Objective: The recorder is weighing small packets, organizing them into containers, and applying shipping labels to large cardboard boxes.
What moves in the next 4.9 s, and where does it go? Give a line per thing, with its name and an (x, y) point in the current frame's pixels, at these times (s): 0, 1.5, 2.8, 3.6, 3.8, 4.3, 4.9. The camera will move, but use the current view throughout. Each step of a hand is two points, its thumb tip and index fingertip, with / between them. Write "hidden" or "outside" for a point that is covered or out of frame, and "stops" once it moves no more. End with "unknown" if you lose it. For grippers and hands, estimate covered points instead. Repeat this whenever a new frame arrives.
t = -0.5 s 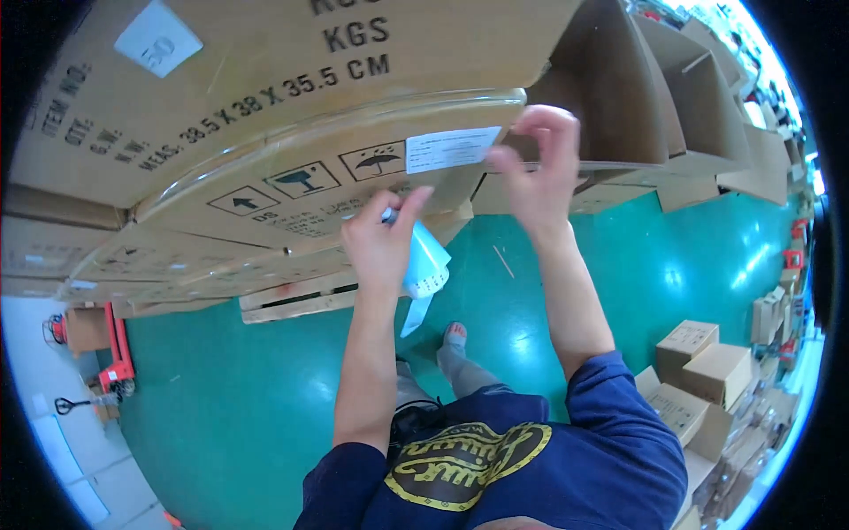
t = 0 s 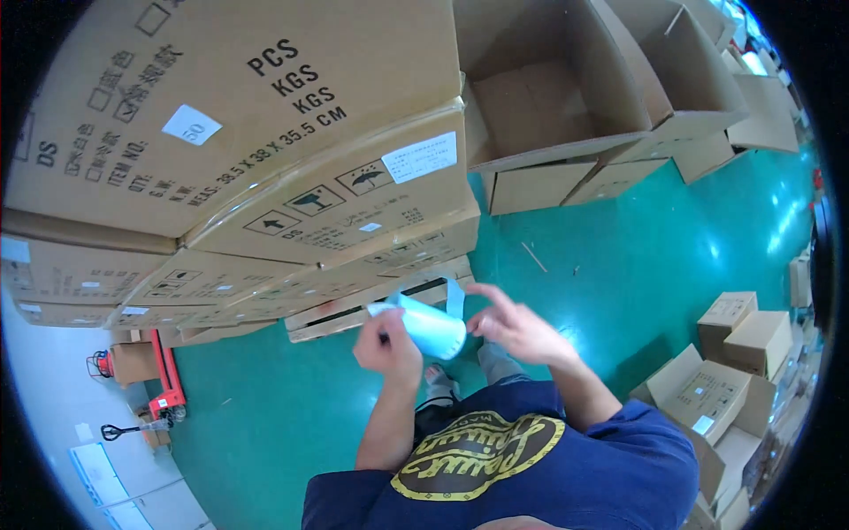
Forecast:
roll of labels with blue backing: (428, 327) (459, 525) (270, 525) (247, 348) (249, 326) (243, 310) (244, 306)
white printed shipping label: hidden hidden (251, 514) (192, 296) (185, 290) (192, 278) (191, 274)
left hand: (392, 309)/(396, 312) (464, 517)/(452, 516) (257, 509)/(266, 497) (236, 307)/(246, 303) (231, 284)/(245, 282) (221, 268)/(237, 272) (220, 264)/(237, 271)
right hand: (476, 324)/(471, 293) (460, 523)/(456, 510) outside/(238, 525) (215, 275)/(218, 260) (210, 267)/(211, 253) stops

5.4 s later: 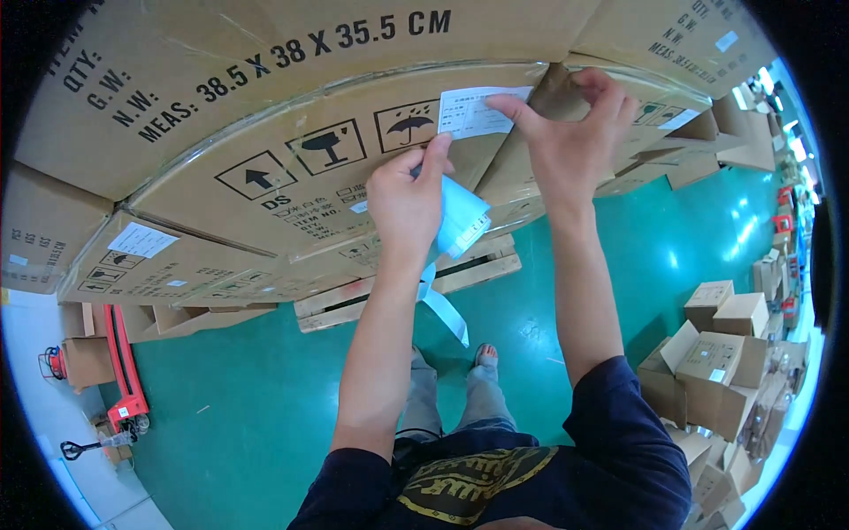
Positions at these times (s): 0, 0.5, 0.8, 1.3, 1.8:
roll of labels with blue backing: (458, 219) (462, 297) (662, 377) (633, 502) outside
white printed shipping label: (482, 111) (573, 203) (647, 311) (703, 500) hidden
left hand: (443, 139)/(444, 171) (403, 205)/(427, 213) (743, 339)/(689, 338) (614, 525)/(621, 500) outside
right hand: (510, 87)/(573, 75) (567, 346)/(540, 313) (653, 374)/(669, 304) (638, 501)/(666, 469) outside/(574, 516)

